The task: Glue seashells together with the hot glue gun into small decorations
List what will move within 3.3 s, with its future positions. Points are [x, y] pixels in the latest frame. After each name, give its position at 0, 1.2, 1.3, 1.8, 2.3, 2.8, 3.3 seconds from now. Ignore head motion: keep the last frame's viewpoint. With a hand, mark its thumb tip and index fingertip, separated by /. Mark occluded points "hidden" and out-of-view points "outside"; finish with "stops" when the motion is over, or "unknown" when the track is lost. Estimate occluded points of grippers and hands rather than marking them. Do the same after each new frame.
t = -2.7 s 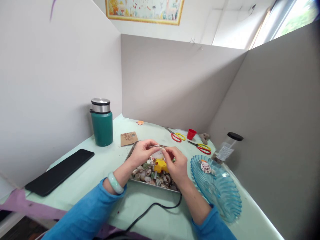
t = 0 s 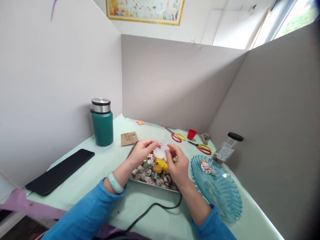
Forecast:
right hand: [168, 153]/[167, 147] [166, 150]/[165, 147] [165, 151]/[164, 148] [164, 153]/[163, 151] [164, 153]/[163, 152] [166, 151]/[167, 150] [167, 150]/[166, 151]

